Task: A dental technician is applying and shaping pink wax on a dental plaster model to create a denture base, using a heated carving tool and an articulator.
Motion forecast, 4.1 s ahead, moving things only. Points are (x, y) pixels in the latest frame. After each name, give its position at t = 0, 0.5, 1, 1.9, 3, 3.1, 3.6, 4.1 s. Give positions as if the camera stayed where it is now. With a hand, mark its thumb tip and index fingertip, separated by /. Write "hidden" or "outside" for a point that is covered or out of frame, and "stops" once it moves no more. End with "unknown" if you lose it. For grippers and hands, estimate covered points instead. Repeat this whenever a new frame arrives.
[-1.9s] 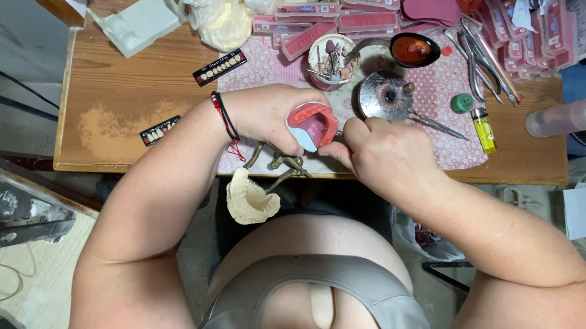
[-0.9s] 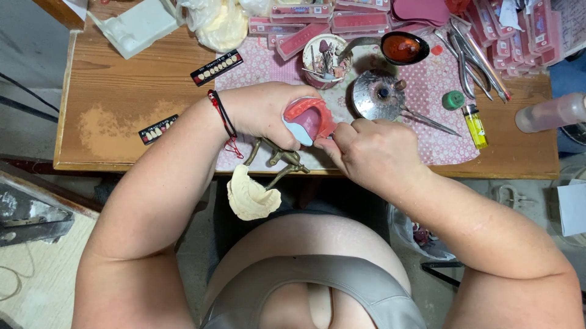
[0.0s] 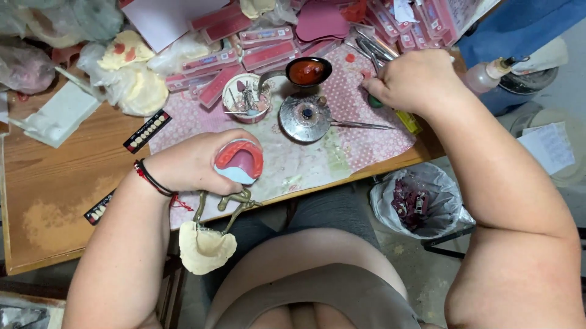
brass articulator with plaster dental models and pink wax rim: (229, 196) (233, 202) (206, 175) (184, 212) (164, 152) (167, 150) (164, 150) (155, 152)
flat-handled steel wax knife: hidden hidden hidden (218, 131) (216, 172) (214, 171) (219, 167) (220, 175)
left hand: (237, 192)/(258, 154) (234, 197)/(262, 155) (189, 169)/(126, 119) (119, 250)/(192, 188) (144, 188)/(167, 151) (147, 186)/(170, 152) (145, 178)/(172, 147) (141, 175)/(197, 162)
right hand: (363, 79)/(399, 95) (404, 84)/(430, 93) (271, 241)/(300, 193) (210, 159)/(206, 120) (212, 219)/(244, 172) (209, 216)/(243, 172) (214, 207)/(250, 173) (212, 201)/(245, 177)

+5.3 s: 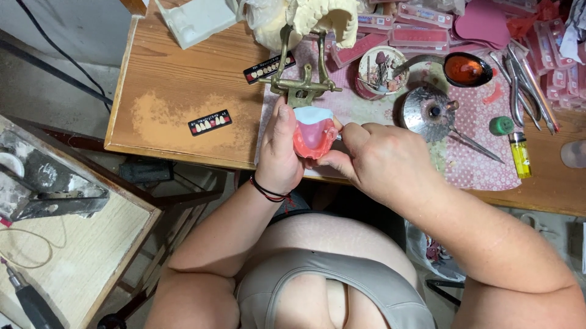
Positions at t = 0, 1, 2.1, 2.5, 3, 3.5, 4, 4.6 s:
brass articulator with plaster dental models and pink wax rim: (301, 89) (290, 86) (260, 87) (274, 85) (272, 84) (269, 93) stops
flat-handled steel wax knife: (338, 137) (332, 147) (336, 119) (549, 55) (542, 58) (324, 133) (323, 138) (322, 145)
left hand: (284, 106)/(308, 97) (288, 110)/(301, 86) (239, 117)/(294, 104) (251, 118)/(308, 118) (255, 118)/(310, 109) (264, 126)/(303, 105) (264, 128)/(301, 103) (271, 130)/(285, 98)
right hand: (320, 159)/(358, 147) (324, 152)/(348, 162) (338, 129)/(335, 120) (506, 61)/(499, 51) (517, 70)/(493, 68) (306, 162)/(347, 146) (311, 159)/(348, 150) (315, 152)/(342, 158)

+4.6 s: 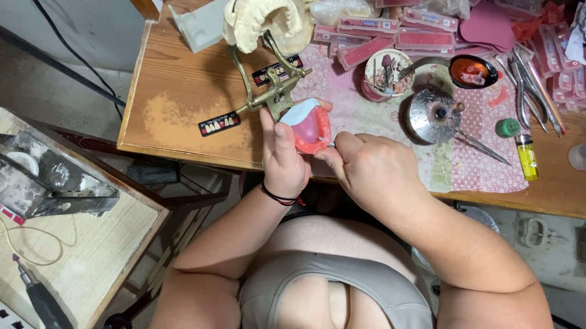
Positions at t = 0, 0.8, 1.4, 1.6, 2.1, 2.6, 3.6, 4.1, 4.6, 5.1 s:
brass articulator with plaster dental models and pink wax rim: (275, 93) (268, 98) (277, 99) (290, 93) (288, 92) (289, 89) (353, 149) (369, 140) (376, 148) (378, 161)
flat-handled steel wax knife: (331, 144) hidden hidden hidden (550, 55) (481, 115) (500, 134) stops
left hand: (280, 130)/(293, 99) (294, 132)/(284, 92) (281, 125)/(322, 110) (292, 125)/(331, 114) (287, 126)/(307, 109) (269, 122)/(321, 116) (285, 77)/(336, 140) (396, 156)/(382, 102) (378, 170)/(397, 108) (401, 180)/(403, 130)
right hand: (323, 152)/(349, 158) (325, 147)/(338, 175) (519, 97)/(537, 121) (502, 78)/(537, 93) (534, 62)/(585, 79) (504, 129)/(490, 119) (376, 212)/(401, 152) (374, 172)/(408, 104) (388, 181)/(400, 118) (382, 199)/(400, 134)

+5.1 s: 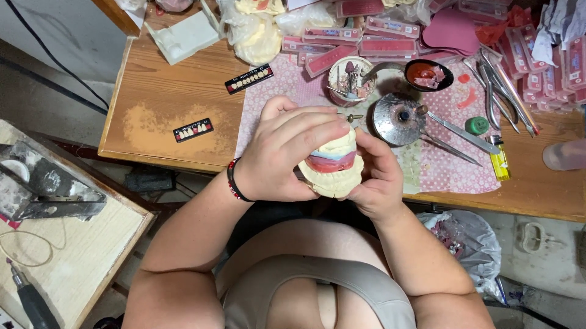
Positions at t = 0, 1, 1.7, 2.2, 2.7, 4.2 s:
brass articulator with plaster dental models and pink wax rim: (331, 160) (327, 157) (325, 157) (322, 154) (324, 154) (237, 141)
left hand: (348, 177)/(344, 129) (339, 181)/(340, 126) (337, 177)/(336, 126) (335, 204)/(329, 123) (319, 163)/(336, 120) (152, 120)/(190, 77)
right hand: (341, 197)/(358, 135) (334, 198)/(353, 133) (335, 193)/(349, 132) (326, 192)/(341, 128) (329, 187)/(349, 114) (489, 106)/(476, 125)

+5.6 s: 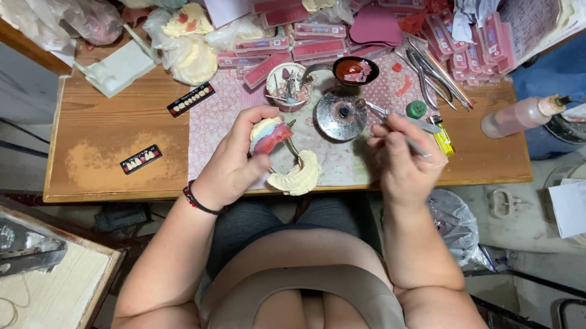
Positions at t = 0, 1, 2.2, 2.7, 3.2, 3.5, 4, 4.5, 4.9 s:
thin double-ended metal wax spatula: (397, 130) (384, 137) (383, 136) (382, 137) (381, 136) (382, 136) (383, 137) (337, 155) (292, 173)
left hand: (270, 158)/(272, 110) (284, 149)/(277, 115) (286, 157)/(277, 120) (286, 157)/(277, 120) (286, 156)/(277, 119) (286, 157)/(276, 118) (287, 157)/(277, 118) (286, 154)/(275, 115) (281, 153)/(275, 113)
right hand: (391, 133)/(391, 118) (387, 138)/(379, 133) (387, 140)/(378, 135) (388, 139)/(379, 135) (388, 139)/(379, 135) (389, 139)/(379, 135) (388, 139)/(380, 134) (329, 184)/(316, 164) (299, 194)/(284, 169)

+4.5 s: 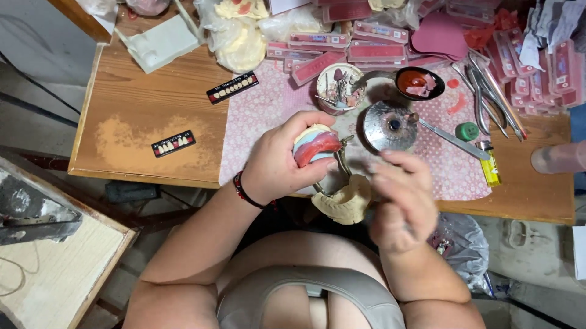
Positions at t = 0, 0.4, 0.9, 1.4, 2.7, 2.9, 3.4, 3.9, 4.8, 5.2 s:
thin double-ended metal wax spatula: (395, 173) (348, 188) (341, 185) (343, 184) (446, 161) (440, 160) (437, 161) (436, 162) (357, 192) (352, 195)
right hand: (384, 205)/(370, 180) (352, 212)/(335, 181) (342, 214)/(328, 182) (340, 209)/(329, 180) (441, 152)/(436, 142) (437, 152)/(431, 147) (430, 154)/(428, 148) (431, 155)/(428, 148) (350, 203)/(337, 179) (344, 204)/(329, 180)

